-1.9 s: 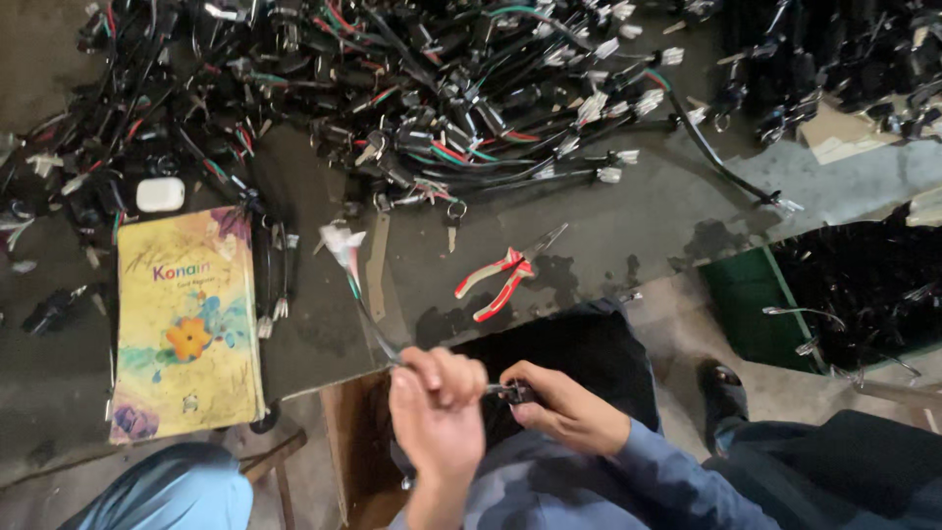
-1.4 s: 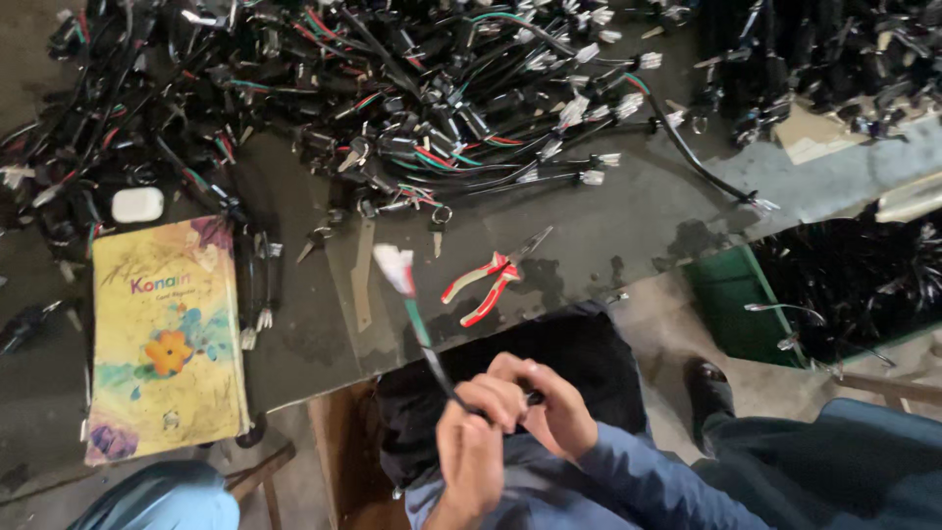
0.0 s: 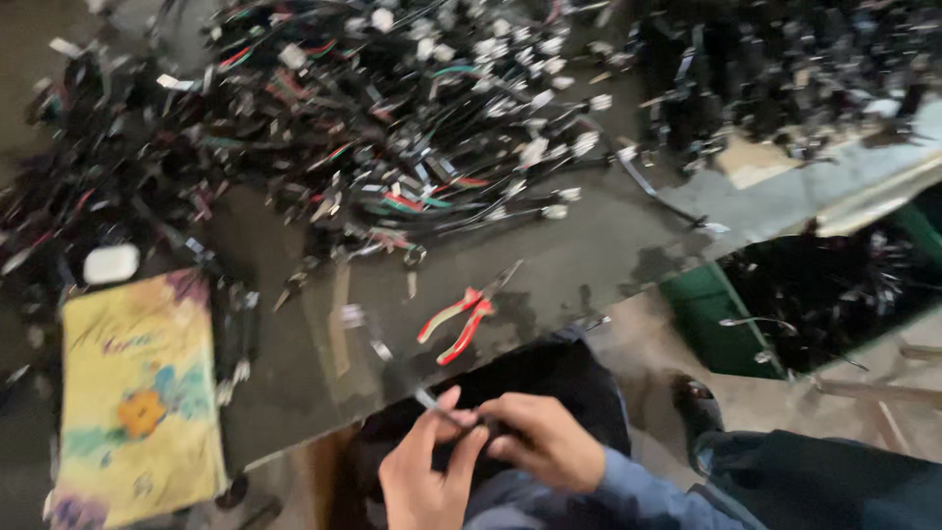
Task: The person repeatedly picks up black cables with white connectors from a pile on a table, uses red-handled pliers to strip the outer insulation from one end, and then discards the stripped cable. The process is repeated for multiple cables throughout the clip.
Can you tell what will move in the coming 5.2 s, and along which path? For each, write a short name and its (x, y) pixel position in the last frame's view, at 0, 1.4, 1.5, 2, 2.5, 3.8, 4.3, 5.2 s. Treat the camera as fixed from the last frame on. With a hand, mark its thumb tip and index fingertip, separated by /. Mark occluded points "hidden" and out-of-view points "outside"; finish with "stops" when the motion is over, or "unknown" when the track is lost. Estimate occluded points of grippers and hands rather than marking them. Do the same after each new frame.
red-handled pliers: (471, 309) (480, 311) (472, 358) (512, 424) (493, 414) (498, 428) (471, 381) (417, 290)
black cable with white connector: (422, 396) (498, 267) (499, 285) (465, 366) (451, 335) (445, 365) hidden hidden
black cable with white connector: (456, 231) (456, 231) (456, 231) (456, 231) (456, 231) (456, 231) (456, 231) (536, 387)
left hand: (478, 432)/(460, 410) (488, 333)/(462, 307) (479, 365)/(464, 361) (523, 424)/(516, 409) (496, 425)/(483, 417) (509, 434)/(495, 424) (460, 276)/(438, 236) (511, 432)/(513, 417)
right hand: (492, 452)/(482, 414) (545, 376)/(546, 348) (547, 382)/(540, 365) (532, 431)/(507, 398) (516, 398)/(508, 369) (511, 423)/(515, 393) (524, 386)/(536, 357) (569, 334)/(547, 353)

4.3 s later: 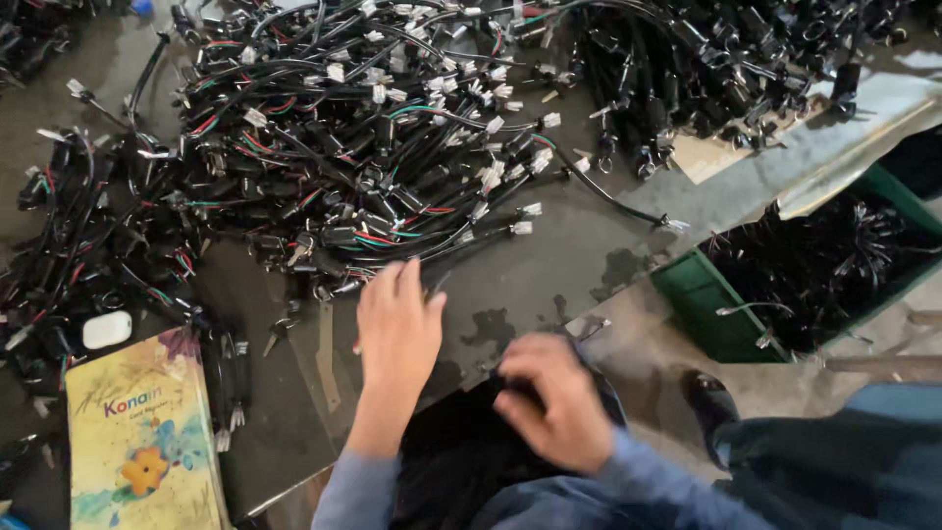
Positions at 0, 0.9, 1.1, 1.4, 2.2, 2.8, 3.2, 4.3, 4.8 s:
red-handled pliers: (462, 399) (400, 314) (400, 314) (400, 314) (400, 314) (400, 314) (400, 314) (473, 476) (475, 445)
black cable with white connector: (439, 259) (519, 399) (524, 399) (395, 428) (355, 389) (402, 432) (358, 431) (425, 346) (426, 357)
left hand: (440, 297)/(414, 261) (503, 447)/(505, 432) (507, 434)/(511, 446) (399, 449)/(431, 450) (456, 429)/(436, 400) (463, 439)/(438, 401) (476, 446)/(474, 422) (494, 484)/(485, 467) (495, 464)/(485, 449)
right hand: (505, 399)/(512, 370) (543, 344)/(526, 365) (554, 332)/(541, 367) (472, 470)/(470, 446) (478, 441)/(468, 416) (473, 442)/(472, 414) (475, 445)/(478, 425) (503, 445)/(488, 411) (499, 436)/(486, 399)

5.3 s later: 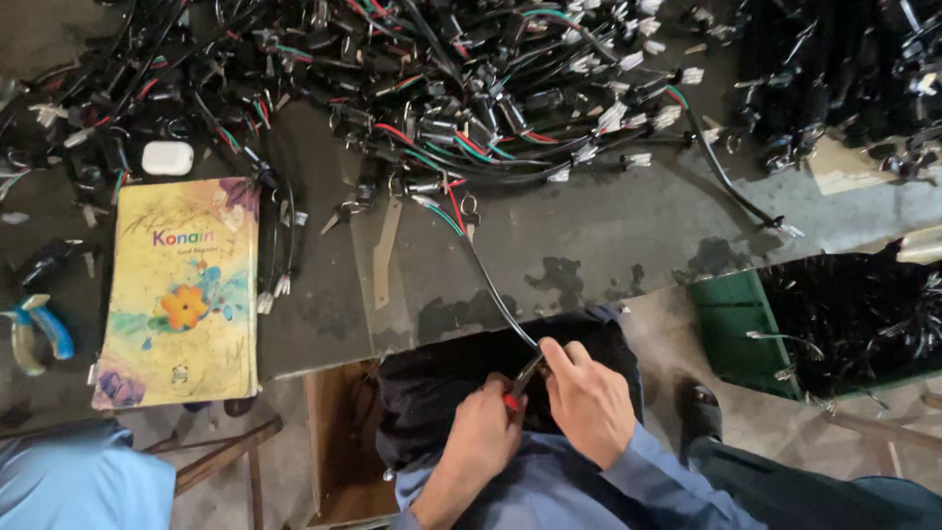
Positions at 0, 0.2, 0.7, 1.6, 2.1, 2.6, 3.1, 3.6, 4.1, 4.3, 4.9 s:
red-handled pliers: (517, 392) (516, 398) (527, 392) (489, 241) stops
black cable with white connector: (490, 287) (485, 292) (446, 335) hidden hidden hidden hidden hidden hidden hidden hidden
black cable with white connector: hidden hidden hidden hidden (313, 130) (586, 354) (438, 336) (458, 326) (416, 324) (441, 310) (441, 310)
left hand: (519, 402)/(507, 395) (529, 419)/(520, 402) (536, 394)/(535, 367) (475, 212)/(473, 182) (373, 220)/(406, 238) (553, 408)/(547, 384) (444, 369)/(475, 376) (439, 332)/(471, 362) (419, 344)/(449, 358) (482, 348)/(485, 326) (504, 374)/(484, 335)
right hand: (550, 377)/(545, 349) (547, 380)/(549, 341) (559, 436)/(553, 401) (609, 346)/(635, 324) (568, 369)/(573, 355) (595, 343)/(577, 347) (502, 411)/(498, 397) (541, 410)/(505, 422) (509, 384)/(507, 360) (520, 380)/(514, 352) (517, 393)/(511, 358)

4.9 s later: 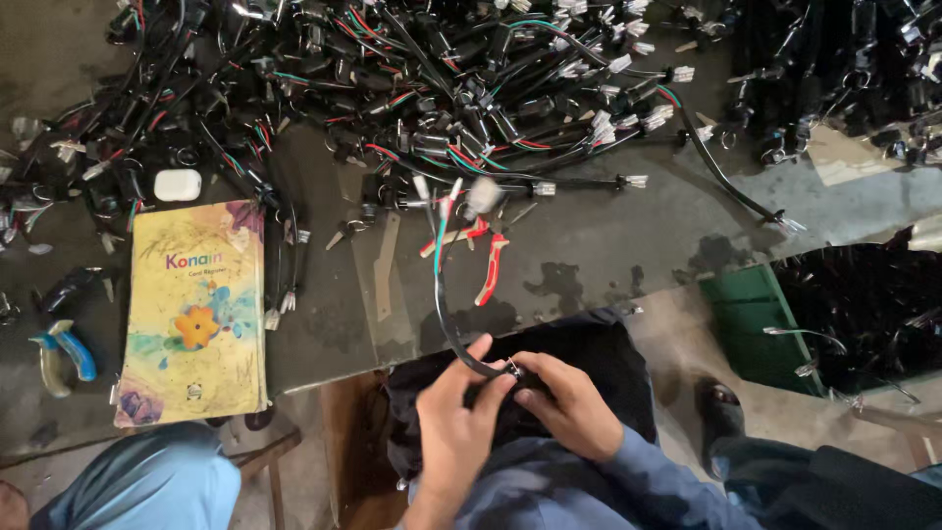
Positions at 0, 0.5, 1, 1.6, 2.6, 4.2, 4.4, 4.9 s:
red-handled pliers: (483, 246) (483, 246) (483, 246) (496, 268) (522, 390) (482, 347) (472, 249) (463, 245)
black cable with white connector: (445, 317) (454, 311) (456, 326) (547, 266) (485, 300) hidden hidden hidden
black cable with white connector: (474, 188) (474, 188) (474, 188) (474, 188) (474, 188) (474, 188) (474, 188) (528, 258)
left hand: (507, 378)/(486, 339) (521, 398)/(505, 360) (524, 401)/(529, 380) (506, 280)/(485, 252) (521, 401)/(509, 389) (497, 355)/(476, 344) (470, 228)/(461, 208) (484, 306)/(489, 302)
right hand: (523, 397)/(516, 362) (528, 392)/(527, 366) (533, 400)/(534, 396) (571, 346)/(577, 317) (548, 378)/(545, 351) (782, 253)/(874, 243) (632, 351)/(648, 332) (577, 381)/(569, 349)

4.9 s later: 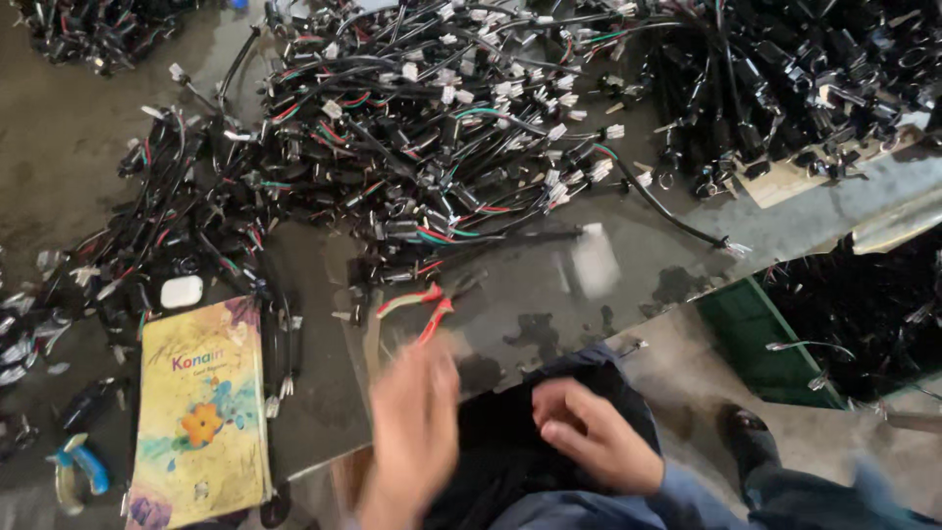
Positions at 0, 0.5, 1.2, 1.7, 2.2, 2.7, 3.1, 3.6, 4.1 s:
black cable with white connector: (478, 317) (559, 411) (456, 394) (406, 398) (391, 413) (427, 373) (410, 370) (424, 397) (414, 409)
left hand: (444, 369)/(448, 365) (528, 455)/(535, 450) (467, 425)/(495, 437) (401, 414)/(436, 439) (399, 421)/(428, 432) (479, 428)/(470, 411) (471, 426)/(465, 410) (509, 457)/(494, 421) (506, 454)/(507, 438)
right hand: (551, 425)/(540, 394) (593, 388)/(568, 360) (499, 484)/(494, 461) (507, 479)/(496, 470) (495, 443)/(501, 415) (502, 443)/(493, 415) (499, 451)/(489, 427) (507, 453)/(502, 427) (517, 462)/(517, 447)

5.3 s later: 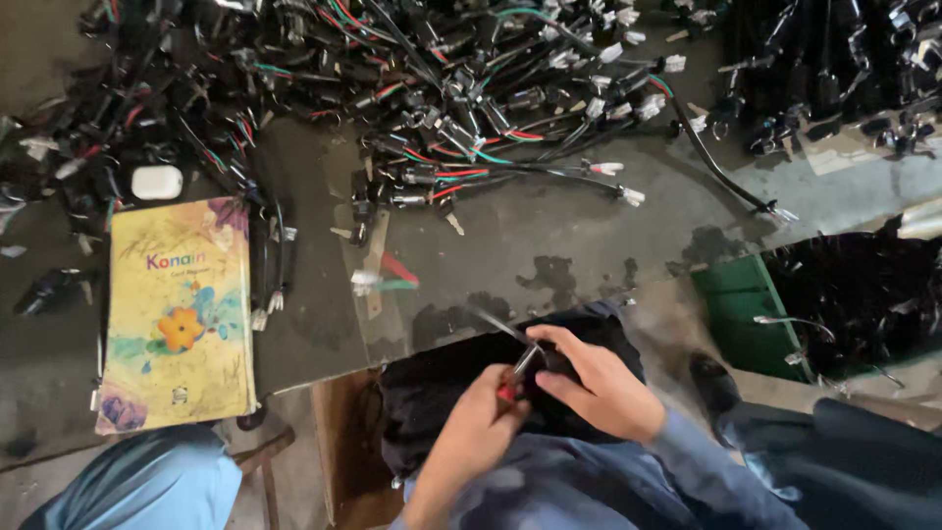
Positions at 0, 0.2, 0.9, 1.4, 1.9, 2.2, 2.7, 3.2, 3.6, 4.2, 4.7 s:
red-handled pliers: (512, 381) (510, 388) (512, 389) (517, 382) (516, 396) (504, 407) (443, 238) stops
black cable with white connector: (478, 314) (470, 300) (475, 296) (469, 301) (428, 368) (462, 331) hidden hidden hidden hidden hidden
black cable with white connector: (503, 178) (503, 178) (503, 178) (503, 178) (503, 178) (503, 178) (503, 178) (493, 271) (540, 344) (511, 334) (390, 381)
left hand: (526, 405)/(517, 382) (511, 399)/(501, 385) (521, 403)/(511, 386) (533, 397)/(515, 372) (523, 384)/(521, 361) (521, 408)/(503, 392) (430, 183)/(429, 141) (479, 347)/(476, 308) (508, 381)/(511, 380) (502, 364)/(511, 392) (411, 408)/(456, 411)
right hand: (541, 377)/(530, 338) (536, 371)/(532, 344) (540, 373)/(534, 342) (542, 371)/(543, 335) (552, 435)/(544, 396) (521, 399)/(518, 369) (538, 360)/(549, 335) (488, 388)/(473, 372) (590, 316)/(558, 307) (549, 361)/(532, 324) (500, 425)/(483, 395)

